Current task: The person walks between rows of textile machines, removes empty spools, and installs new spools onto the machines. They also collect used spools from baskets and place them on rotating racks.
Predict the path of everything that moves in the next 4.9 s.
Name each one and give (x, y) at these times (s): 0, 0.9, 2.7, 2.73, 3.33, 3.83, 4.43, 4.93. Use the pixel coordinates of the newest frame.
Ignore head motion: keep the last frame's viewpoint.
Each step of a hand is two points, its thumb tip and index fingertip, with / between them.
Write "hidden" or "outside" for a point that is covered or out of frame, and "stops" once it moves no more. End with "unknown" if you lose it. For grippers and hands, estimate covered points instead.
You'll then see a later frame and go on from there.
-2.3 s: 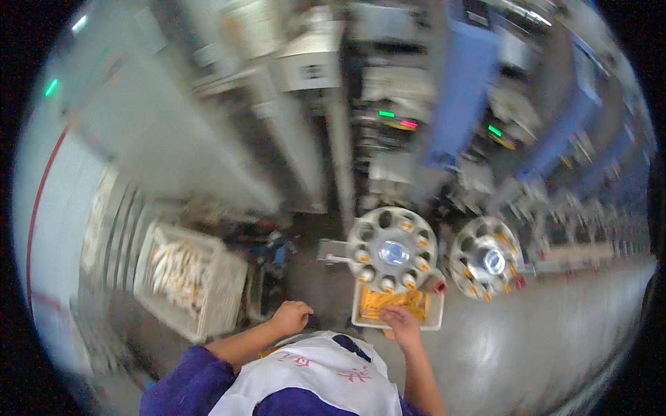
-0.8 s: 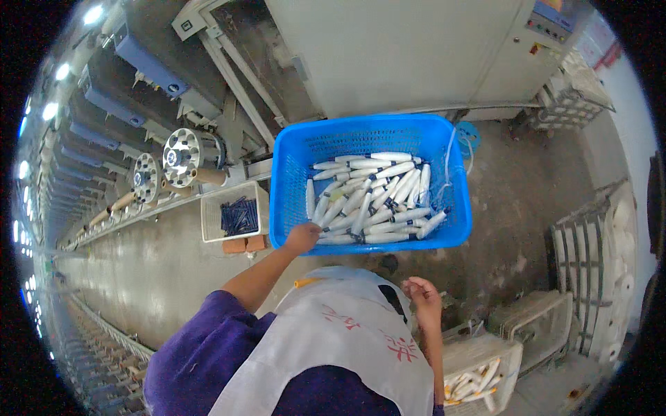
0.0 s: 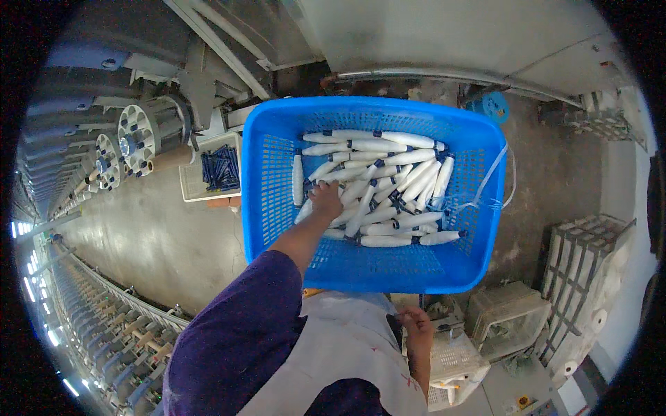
white yarn bobbin with blue tube: hidden hidden (399, 253) (407, 269) (276, 364) (179, 367) (117, 315) (93, 264)
white yarn bobbin with blue tube: hidden hidden (407, 279) (406, 285) (279, 331) (182, 355) (123, 297) (93, 247)
white yarn bobbin with blue tube: hidden (382, 256) (433, 284) (433, 286) (344, 274) (277, 259) hidden hidden
left hand: (339, 203)/(331, 182) (388, 231)/(386, 217) (362, 297)/(362, 262) (371, 313)/(372, 280) (258, 363)/(240, 326) (169, 367)/(157, 341) (112, 317)/(100, 279) (83, 269)/(82, 249)
right hand: (405, 318)/(405, 311) (376, 285)/(379, 244) (431, 301)/(416, 256) (431, 304)/(412, 258) (286, 371)/(266, 342) (267, 266)/(272, 246) (159, 243)/(164, 215) (137, 182)/(147, 200)

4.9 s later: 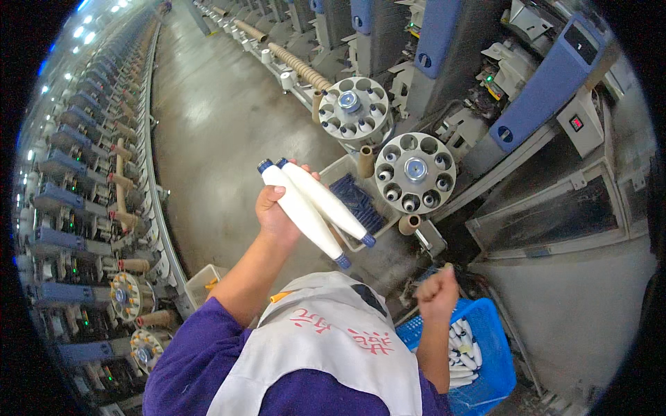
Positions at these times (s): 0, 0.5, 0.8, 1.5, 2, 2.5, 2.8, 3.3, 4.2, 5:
white yarn bobbin with blue tube: (304, 215) (321, 169) (338, 177) (312, 183) (321, 174) (337, 156) (314, 135) (319, 139) (309, 143) (357, 87)
white yarn bobbin with blue tube: (326, 202) (348, 172) (376, 177) (406, 139) (406, 139) (406, 139) (406, 139) (406, 139) (406, 139) hidden
left hand: (281, 192)/(299, 164) (312, 146)/(334, 127) (333, 148)/(342, 140) (304, 160)/(304, 153) (317, 151)/(315, 145) (334, 136)/(333, 128) (303, 116)/(299, 110) (309, 117)/(306, 113) (295, 124)/(290, 121) (289, 185)/(288, 177)
right hand: (450, 270)/(441, 290) (397, 218)/(402, 205) (406, 196)/(399, 200) (414, 159)/(421, 162) (414, 188)/(423, 175) (368, 161)/(361, 160) (364, 194)/(360, 204) (380, 159)/(371, 155) (416, 155)/(408, 164) (362, 89)/(368, 92)

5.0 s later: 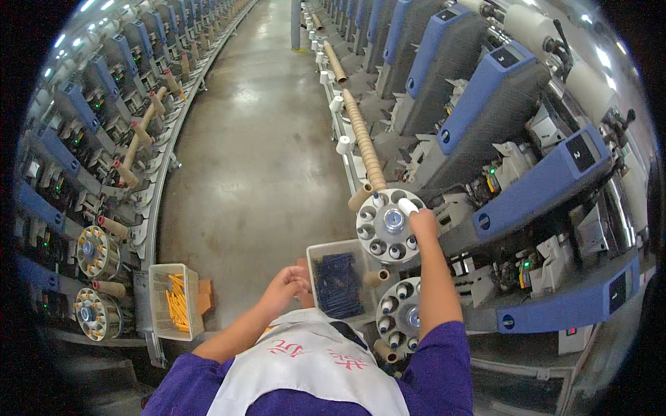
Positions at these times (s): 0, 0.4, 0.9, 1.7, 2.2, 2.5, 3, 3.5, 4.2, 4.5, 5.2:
left hand: (301, 284)/(303, 272) (285, 296)/(285, 283) (277, 285)/(280, 273) (262, 325)/(266, 317) (193, 297)/(196, 290) (169, 251)/(172, 245) (176, 201)/(178, 202) (164, 186)/(165, 190) (198, 92)/(198, 96) (198, 85)/(197, 89) (233, 42)/(233, 44)
right hand: (413, 214)/(416, 217) (407, 198)/(414, 197) (394, 248)/(398, 233) (330, 336)/(334, 322) (280, 297)/(281, 289) (242, 263)/(242, 259) (270, 198)/(272, 198) (244, 137)/(244, 139) (271, 81)/(272, 84) (259, 56)/(259, 58) (279, 41)/(279, 43)

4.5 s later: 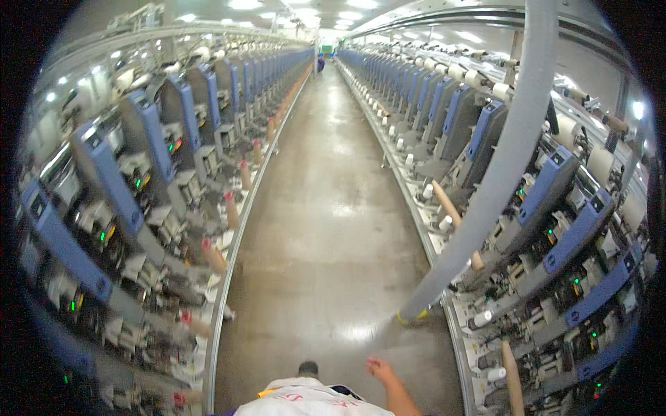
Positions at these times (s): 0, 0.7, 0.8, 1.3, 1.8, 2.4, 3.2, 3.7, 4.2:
left hand: outside (286, 247)/(285, 248) (274, 244)/(272, 247) (300, 172)/(298, 174) (308, 154)/(306, 157) (328, 117)/(327, 118) (325, 110)/(323, 112) (338, 96)/(337, 97) (329, 97)/(328, 99)
right hand: (370, 366)/(368, 363) (388, 265)/(386, 269) (381, 228)/(381, 232) (369, 198)/(368, 201) (371, 149)/(370, 151) (364, 132)/(364, 133) (353, 103)/(353, 105) (351, 91)/(349, 92) (351, 94)/(351, 96)

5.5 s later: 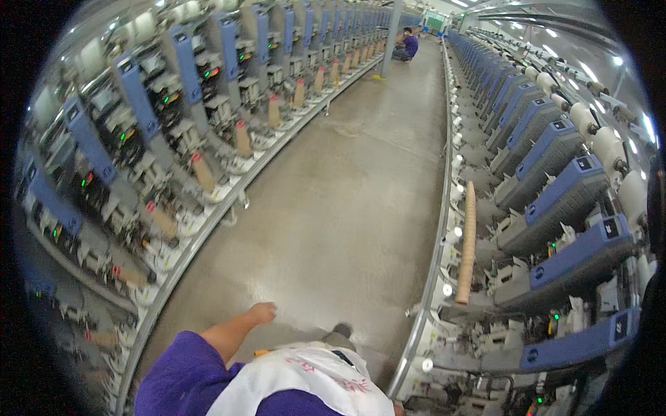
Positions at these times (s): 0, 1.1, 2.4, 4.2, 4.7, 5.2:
left hand: (273, 314)/(274, 310) (343, 140)/(343, 141) (391, 79)/(391, 81) (403, 60)/(401, 60) (401, 56)/(400, 57) (388, 35)/(386, 35)
right hand: (387, 396)/(382, 397) (413, 196)/(411, 197) (426, 111)/(425, 113) (434, 28)/(434, 26) (428, 26)/(428, 24) (403, 18)/(402, 17)

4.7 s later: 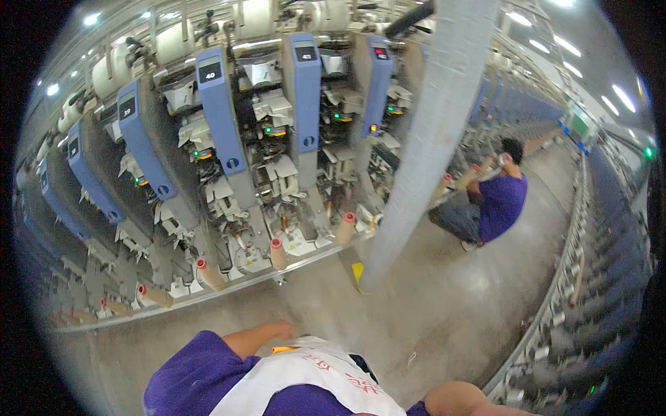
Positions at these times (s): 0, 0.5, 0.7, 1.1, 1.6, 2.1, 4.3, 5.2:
small yellow stick tool: (282, 349) (282, 349) (282, 349) hidden hidden hidden hidden (346, 180)
left hand: (290, 340)/(293, 336) (305, 210)/(305, 206) (331, 148)/(334, 141) (344, 51)/(345, 38) (338, 28)/(334, 11) (330, 10)/(321, 6) (346, 240)/(342, 247) (343, 184)/(340, 186)
right hand: outside (405, 115)/(400, 104) (392, 70)/(392, 57) (371, 7)/outside outside (361, 1)/outside (379, 52)/(377, 46) (407, 187)/(404, 187)

